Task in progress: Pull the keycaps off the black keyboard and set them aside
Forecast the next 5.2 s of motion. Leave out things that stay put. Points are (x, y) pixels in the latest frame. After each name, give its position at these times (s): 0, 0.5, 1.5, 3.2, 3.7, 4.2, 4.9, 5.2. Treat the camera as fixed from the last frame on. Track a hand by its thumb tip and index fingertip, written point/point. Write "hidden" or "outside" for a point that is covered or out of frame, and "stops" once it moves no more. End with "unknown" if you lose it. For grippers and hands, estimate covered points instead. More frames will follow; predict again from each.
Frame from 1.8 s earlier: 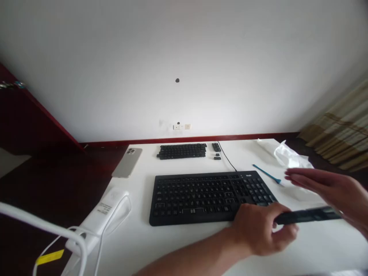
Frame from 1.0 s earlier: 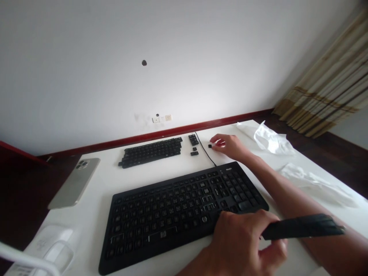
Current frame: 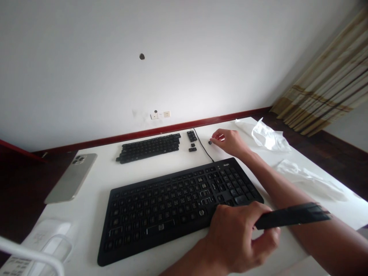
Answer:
black folding multi-tool: (290, 216) (291, 216) (293, 219) hidden hidden (270, 207) (249, 190) (194, 149)
small black keycap: (210, 142) (206, 143) (199, 148) stops
right hand: (212, 139)/(213, 140) (207, 145)/(206, 143) (203, 148)/(199, 148) (206, 145)/(202, 144) (205, 145)/(201, 144) (202, 143)/(204, 150) (202, 143)/(205, 149) (212, 149)/(203, 149)

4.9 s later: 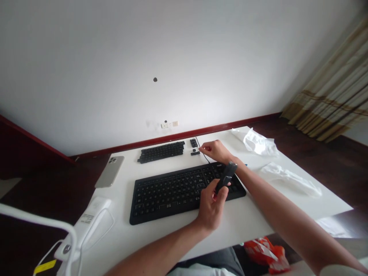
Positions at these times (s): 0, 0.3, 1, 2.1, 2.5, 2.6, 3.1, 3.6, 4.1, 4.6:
black folding multi-tool: (225, 179) (191, 152) (222, 135) (220, 136) (220, 137) (221, 137) (219, 143) stops
left hand: (226, 185)/(230, 187) (196, 159)/(196, 160) (209, 214)/(206, 171) (197, 202)/(203, 166) (205, 196)/(206, 165) (215, 191)/(211, 161) (224, 199)/(212, 163) stops
right hand: (199, 149)/(202, 153) (203, 152)/(198, 153) (215, 132)/(217, 134) (216, 132)/(214, 132) (217, 133)/(213, 133) (217, 135)/(213, 133) (213, 136)/(219, 141) stops

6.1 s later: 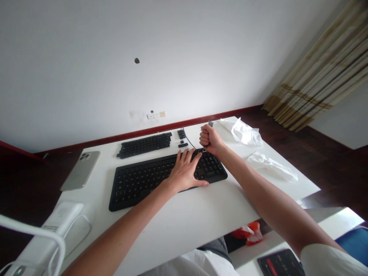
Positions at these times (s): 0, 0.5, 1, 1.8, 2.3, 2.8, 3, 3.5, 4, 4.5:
black folding multi-tool: (209, 133) (209, 133) (205, 132) (198, 143) (207, 142) (214, 138) (209, 144) (226, 135) (225, 134) (221, 136)
right hand: (199, 127)/(210, 133) (201, 127)/(211, 132) (196, 130)/(207, 134) (189, 146)/(201, 154) (197, 145)/(206, 151) (204, 138)/(211, 146) (196, 146)/(205, 154) (214, 130)/(220, 139) (214, 131)/(220, 140) (211, 135)/(217, 141)

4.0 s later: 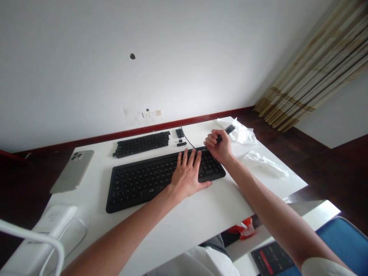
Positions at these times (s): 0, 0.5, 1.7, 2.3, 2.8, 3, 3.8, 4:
black folding multi-tool: (224, 133) (221, 135) (215, 138) stops
left hand: (211, 183)/(200, 152) (211, 183)/(201, 156) (210, 183)/(199, 160) (209, 182)/(201, 158) (210, 182)/(202, 157) stops
right hand: (214, 131)/(219, 139) (211, 134)/(216, 140) (203, 140)/(211, 147) (200, 140)/(207, 148) (204, 134)/(207, 143) (205, 133)/(211, 142) stops

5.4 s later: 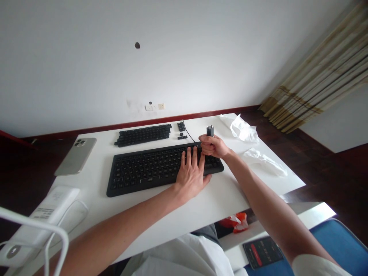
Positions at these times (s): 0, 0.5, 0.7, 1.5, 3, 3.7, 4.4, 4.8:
black folding multi-tool: (210, 136) (213, 133) (212, 132) (191, 132) (209, 137) (210, 132) stops
right hand: (200, 140)/(211, 144) (206, 130)/(214, 138) (205, 127)/(213, 137) (183, 136)/(193, 143) (203, 142)/(202, 142) (204, 134)/(204, 136) (207, 133)/(207, 134) (204, 136)/(205, 135)

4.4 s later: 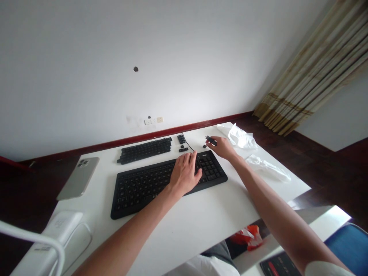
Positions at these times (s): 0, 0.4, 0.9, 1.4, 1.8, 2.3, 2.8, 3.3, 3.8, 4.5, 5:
black folding multi-tool: (212, 141) (210, 142) (204, 139) (190, 130) (197, 127) (210, 161) (211, 152) (202, 137) (199, 138) (194, 135) (204, 124)
small black keycap: (204, 146) (204, 145) (198, 141) (192, 137) (188, 134) stops
small black keycap: hidden hidden hidden hidden hidden hidden hidden (195, 141) (194, 140) (189, 137) (189, 136)
right hand: (207, 144)/(207, 144) (204, 146)/(205, 145) (200, 142)/(202, 142) (188, 134)/(189, 134) (193, 132)/(192, 130) (204, 164)/(208, 165) (205, 154)/(205, 153) (198, 141)/(197, 138) (195, 140)/(197, 141) (191, 138)/(191, 136) (197, 125)/(197, 126)

